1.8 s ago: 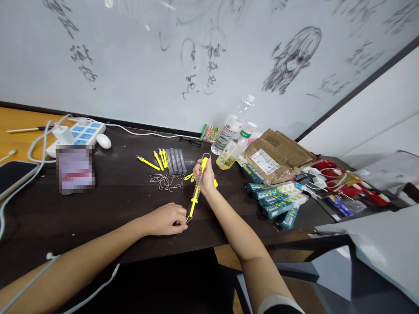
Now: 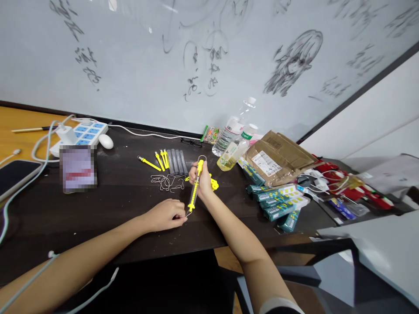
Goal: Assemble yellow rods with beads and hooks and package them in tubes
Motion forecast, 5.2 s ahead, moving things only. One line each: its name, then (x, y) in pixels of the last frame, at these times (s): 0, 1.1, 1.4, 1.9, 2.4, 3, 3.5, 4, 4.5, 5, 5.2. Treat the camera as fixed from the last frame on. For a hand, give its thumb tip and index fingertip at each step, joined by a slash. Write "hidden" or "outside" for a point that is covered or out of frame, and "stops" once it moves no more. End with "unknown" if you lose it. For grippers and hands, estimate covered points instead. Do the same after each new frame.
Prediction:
assembled yellow spring scale in clear tube: (196, 185) (182, 179) (175, 183) (169, 185) (173, 186) (172, 186) (172, 188) (158, 167) (149, 170) (153, 175) (152, 175)
long teal and white packaging box: (276, 193) (276, 193) (276, 193) (276, 193) (276, 193) (279, 192) (254, 158) (192, 174) (184, 177) (185, 204) (179, 193)
left hand: (187, 221)/(178, 226) (178, 189)/(180, 194) (175, 185)/(174, 177) (172, 182)/(172, 180) (178, 189)/(175, 184) (177, 187)/(176, 177) (175, 187)/(177, 177) (168, 179)/(156, 165) (156, 174)/(153, 161) (158, 175)/(161, 169) (158, 177)/(160, 168)
right hand: (208, 159)/(197, 165) (196, 163)/(185, 163) (185, 170)/(173, 172) (187, 175)/(185, 164) (294, 202)/(291, 194) (280, 193)/(270, 187) (253, 157)/(259, 152) (204, 168)/(201, 172) (188, 177)/(178, 192) (161, 184)/(153, 176) (161, 184)/(160, 173)

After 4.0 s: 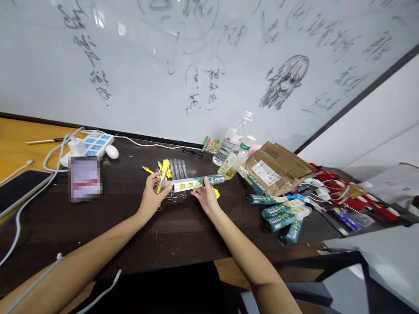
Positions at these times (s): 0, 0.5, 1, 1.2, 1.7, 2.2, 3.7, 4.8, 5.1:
assembled yellow spring scale in clear tube: (162, 176) (154, 180) (157, 185) (157, 184) (160, 183) (150, 184) (159, 207) (164, 180) (170, 181)
long teal and white packaging box: (194, 183) (187, 186) (188, 213) (183, 202) (185, 205) (196, 202) (200, 215) (183, 223) (186, 222)
left hand: (171, 188)/(160, 174) (160, 183)/(157, 171) (163, 184)/(165, 179) (162, 186)/(164, 177) (168, 186)/(165, 175) (153, 188)/(160, 178) (162, 213)/(170, 207) (159, 180)/(158, 170) (166, 182)/(166, 172)
right hand: (206, 178)/(203, 182) (191, 186)/(181, 201) (165, 194)/(158, 185) (165, 193)/(165, 182) (168, 187)/(176, 180) (176, 192)/(183, 184) (172, 220)/(171, 206) (170, 193)/(170, 188) (177, 191)/(175, 184)

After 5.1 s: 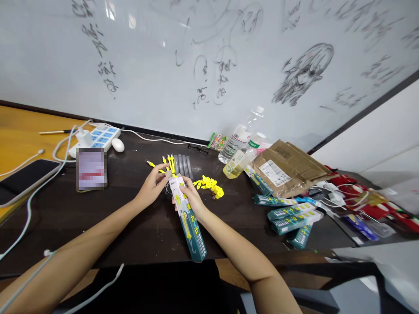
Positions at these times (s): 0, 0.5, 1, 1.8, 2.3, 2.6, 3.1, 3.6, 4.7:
assembled yellow spring scale in clear tube: (173, 175) (170, 178) (169, 181) (165, 183) (165, 186) (162, 189) (166, 181) stops
left hand: (169, 176)/(169, 166) (165, 172)/(172, 171) (171, 178)/(171, 169) (171, 176)/(170, 173) (170, 178)/(170, 176) (170, 180)/(169, 175) (167, 172)/(164, 170) (160, 167)/(167, 168) (163, 169)/(164, 171)
right hand: (180, 186)/(179, 179) (177, 190)/(177, 179) (175, 193)/(174, 181) (173, 197)/(173, 184) (172, 199)/(170, 186) (168, 202)/(168, 190) (173, 194)/(175, 183) stops

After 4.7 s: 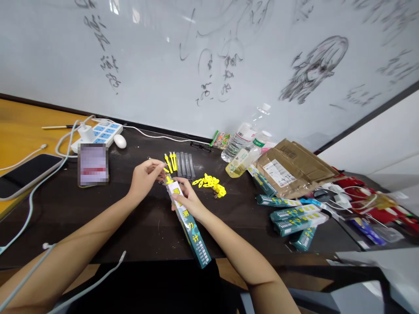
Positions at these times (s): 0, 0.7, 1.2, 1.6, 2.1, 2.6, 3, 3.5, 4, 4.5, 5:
long teal and white packaging box: (189, 223) (189, 219) (188, 217) (185, 218) (186, 212) (190, 187) (189, 189) (182, 181) (170, 181) (169, 177) (170, 177)
left hand: (164, 166)/(165, 168) (174, 176)/(175, 176) (178, 182)/(181, 174) (176, 176)/(173, 175) (173, 176)/(173, 166) (184, 195)/(185, 170) (192, 172)/(200, 155) (183, 156)/(185, 148) (157, 158)/(149, 159) (152, 155)/(156, 149) (151, 153)/(157, 150)
right hand: (172, 195)/(175, 181) (177, 190)/(179, 177) (178, 186)/(183, 172) (172, 194)/(177, 175) (179, 184)/(187, 168) (190, 183)/(215, 161) (188, 182)/(201, 160) (177, 185)/(190, 159) (168, 201)/(174, 175) (177, 195)/(175, 175) (177, 195)/(175, 176)

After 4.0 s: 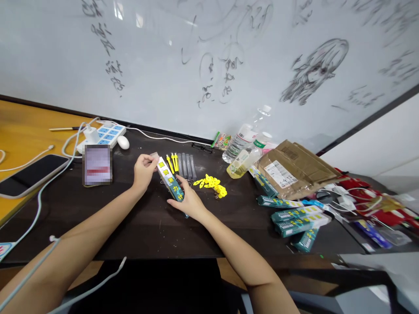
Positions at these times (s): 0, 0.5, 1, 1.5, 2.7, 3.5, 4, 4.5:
long teal and white packaging box: (172, 181) (171, 177) (172, 177) (171, 177) (167, 177) (175, 164) (289, 167) (256, 172)
left hand: (159, 159)/(152, 160) (155, 156)/(158, 150) (154, 154)/(159, 151) (159, 160)/(161, 151) (155, 156)/(150, 149) (176, 171)/(174, 158) (179, 180)/(182, 171) (175, 179)/(179, 173)
right hand: (170, 201)/(176, 176) (178, 195)/(177, 176) (178, 195)/(177, 176) (178, 194)/(177, 175) (178, 189)/(176, 183) (178, 187)/(181, 181) (278, 178)/(282, 181) (256, 181)/(266, 176)

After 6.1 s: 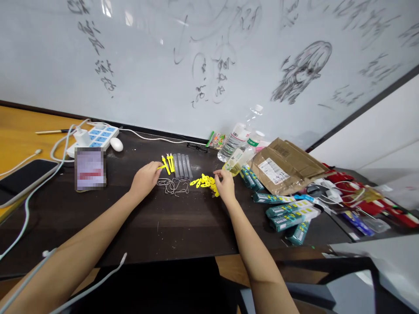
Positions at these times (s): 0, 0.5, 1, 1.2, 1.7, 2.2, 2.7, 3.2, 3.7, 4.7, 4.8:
yellow rod with spring tip: (158, 169) (174, 189) (175, 190) (175, 191) (178, 190) (177, 194) (178, 194) (179, 192) (180, 194) (173, 183) (172, 181)
small yellow plastic cap: hidden hidden hidden (212, 185) (189, 190) (186, 192) (186, 192) (190, 187) (189, 192) (191, 183) (192, 183)
left hand: (160, 170)/(163, 168) (177, 190)/(181, 188) (178, 192)/(181, 190) (177, 192)/(181, 190) (180, 191)/(183, 192) (182, 194)/(182, 196) (181, 195)/(179, 197) (181, 194)/(180, 196) (183, 197)/(181, 198) (175, 184)/(179, 185) (176, 181)/(179, 184)
right hand: (217, 176)/(213, 174) (217, 177)/(215, 177) (208, 186)/(208, 182) (208, 185)/(208, 185) (190, 190)/(188, 189) (188, 193)/(190, 191) (187, 196)/(189, 191) (190, 192)/(189, 187) (185, 195)/(187, 193) (194, 186)/(193, 187) (192, 188)/(190, 188)

